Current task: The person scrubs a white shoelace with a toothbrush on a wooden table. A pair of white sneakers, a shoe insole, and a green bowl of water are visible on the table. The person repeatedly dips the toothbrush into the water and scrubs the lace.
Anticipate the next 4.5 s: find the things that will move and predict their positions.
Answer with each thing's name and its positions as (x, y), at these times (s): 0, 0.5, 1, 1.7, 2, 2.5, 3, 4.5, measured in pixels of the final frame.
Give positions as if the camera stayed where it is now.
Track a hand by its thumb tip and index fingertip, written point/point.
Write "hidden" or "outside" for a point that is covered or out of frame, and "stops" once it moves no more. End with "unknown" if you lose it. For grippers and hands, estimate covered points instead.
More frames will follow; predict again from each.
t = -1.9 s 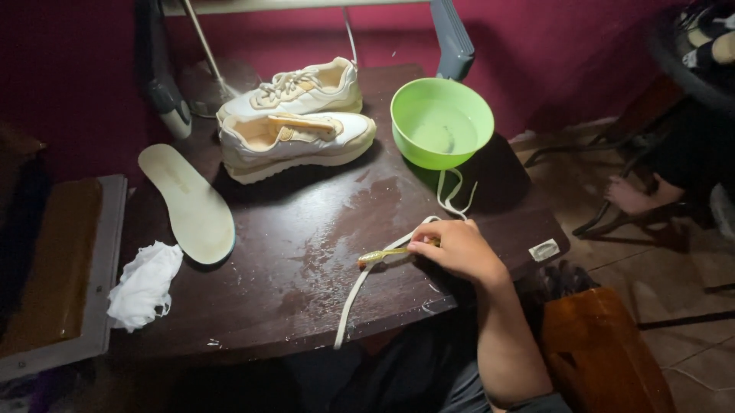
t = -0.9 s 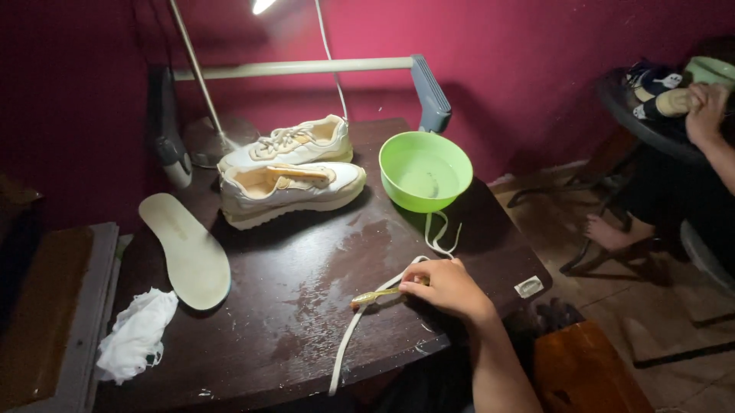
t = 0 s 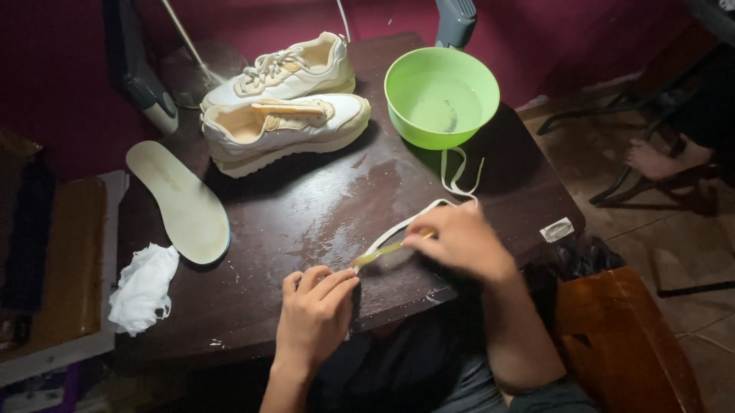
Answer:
yellow toothbrush: (388, 249) (418, 218) (419, 218) (398, 227) (388, 244) (386, 245) (391, 228) (398, 235)
left hand: (348, 290)/(357, 282) (349, 287)/(355, 285) (348, 291)/(344, 281) (343, 288)/(340, 294) (346, 285)/(343, 287) (361, 296)/(350, 279) (358, 299)/(346, 289) (358, 295)/(348, 279)
right hand: (409, 238)/(414, 236) (431, 217)/(436, 217) (433, 216)/(438, 217) (415, 224)/(420, 226) (407, 237)/(407, 228) (404, 243)/(406, 235) (411, 229)/(413, 225) (434, 258)/(414, 245)

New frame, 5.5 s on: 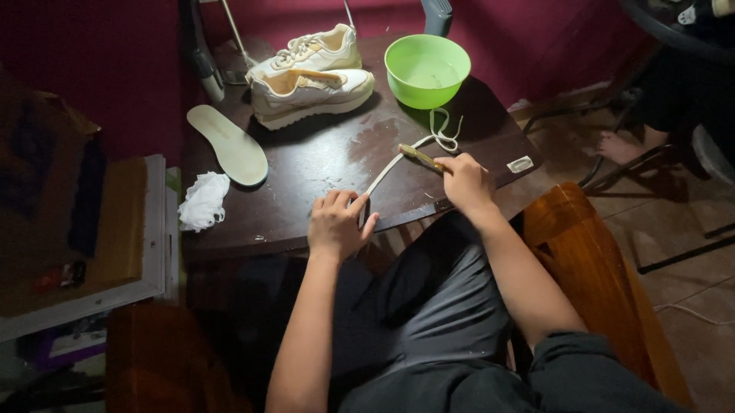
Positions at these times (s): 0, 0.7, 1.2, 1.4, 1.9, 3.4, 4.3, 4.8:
yellow toothbrush: (425, 159) (394, 181) (387, 194) (413, 166) (394, 184) (375, 149) (407, 176) (412, 162)
loose white shoelace: (425, 140) (420, 144) (423, 140) (425, 137) (425, 137) (408, 124) (414, 145) (415, 142)
right hand: (444, 176)/(430, 167) (423, 193)/(408, 183) (422, 203)/(405, 189) (436, 186)/(422, 173) (427, 195)/(410, 183) (406, 165)/(394, 149) (438, 193)/(421, 179) (441, 187)/(423, 171)

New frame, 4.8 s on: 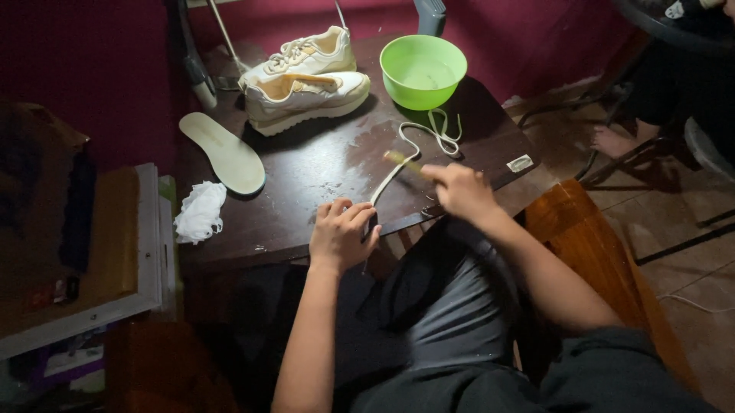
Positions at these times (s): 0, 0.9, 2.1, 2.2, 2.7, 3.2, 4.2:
yellow toothbrush: (410, 165) (394, 205) (394, 203) (416, 175) (404, 181) (399, 204) (428, 160)
right hand: (440, 190)/(422, 174) (433, 216)/(410, 201) (438, 213)/(413, 193) (446, 200)/(423, 183) (442, 205)/(420, 187) (439, 215)/(416, 199) (449, 181)/(439, 168)

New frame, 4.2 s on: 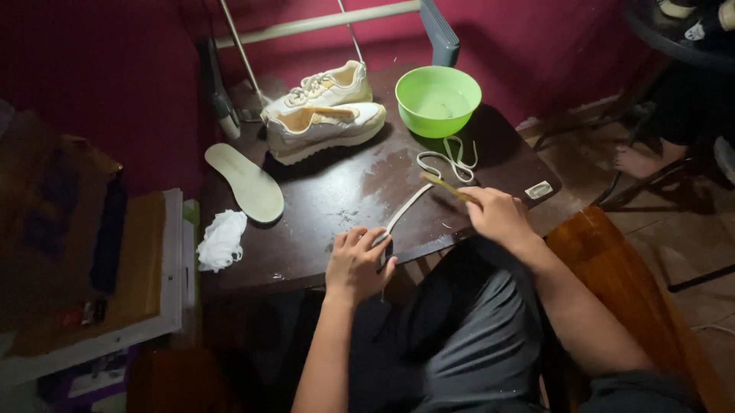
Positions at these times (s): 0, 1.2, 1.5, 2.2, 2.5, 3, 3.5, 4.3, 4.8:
yellow toothbrush: (446, 187) (423, 218) (419, 233) (420, 235) (423, 225) (422, 232) (385, 206) (400, 179) (414, 167)
loose white shoelace: (431, 171) (447, 192) (449, 193) (450, 194) (450, 194) (450, 195) (452, 194) (421, 182) (422, 183)
right hand: (467, 208)/(457, 194) (455, 229)/(444, 218) (454, 245)/(443, 235) (452, 255)/(443, 247) (458, 244)/(447, 236) (461, 249)/(449, 242) (408, 220)/(397, 200) (419, 191)/(413, 163) (432, 194)/(423, 176)

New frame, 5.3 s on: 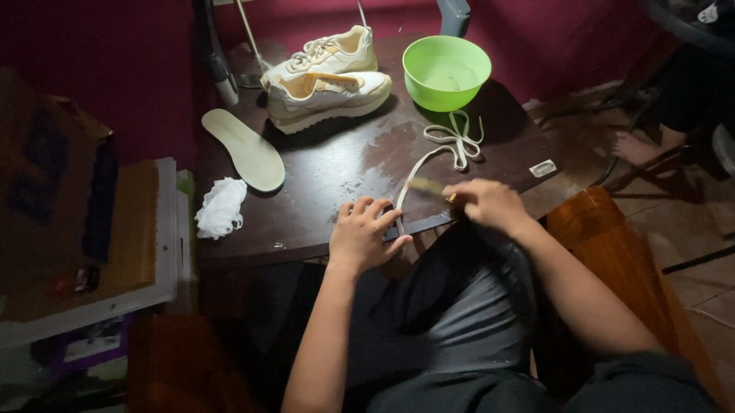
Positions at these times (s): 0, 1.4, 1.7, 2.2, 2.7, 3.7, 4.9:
yellow toothbrush: (434, 188) (464, 70) (471, 68) (439, 194) (447, 179) (439, 189) (458, 169)
right hand: (471, 206)/(450, 193) (482, 76)/(469, 78) (493, 73)/(479, 70) (467, 213)/(456, 198) (471, 197)/(457, 186) (469, 209)/(452, 197) (480, 192)/(463, 181)

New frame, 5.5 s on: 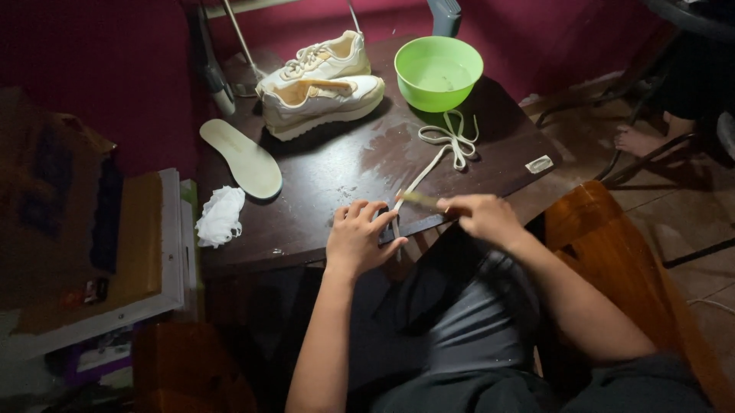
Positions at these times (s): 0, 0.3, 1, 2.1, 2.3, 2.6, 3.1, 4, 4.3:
yellow toothbrush: (427, 202) (422, 210) (429, 205) (428, 202) (460, 169) (443, 184) (474, 166) (430, 193) (467, 166)
right hand: (467, 216)/(446, 205) (461, 219)/(442, 206) (467, 215)/(450, 202) (466, 214)/(449, 205) (483, 191)/(468, 186) (472, 201)/(457, 191) (491, 186)/(478, 180) (467, 210)/(449, 199) (485, 188)/(474, 180)

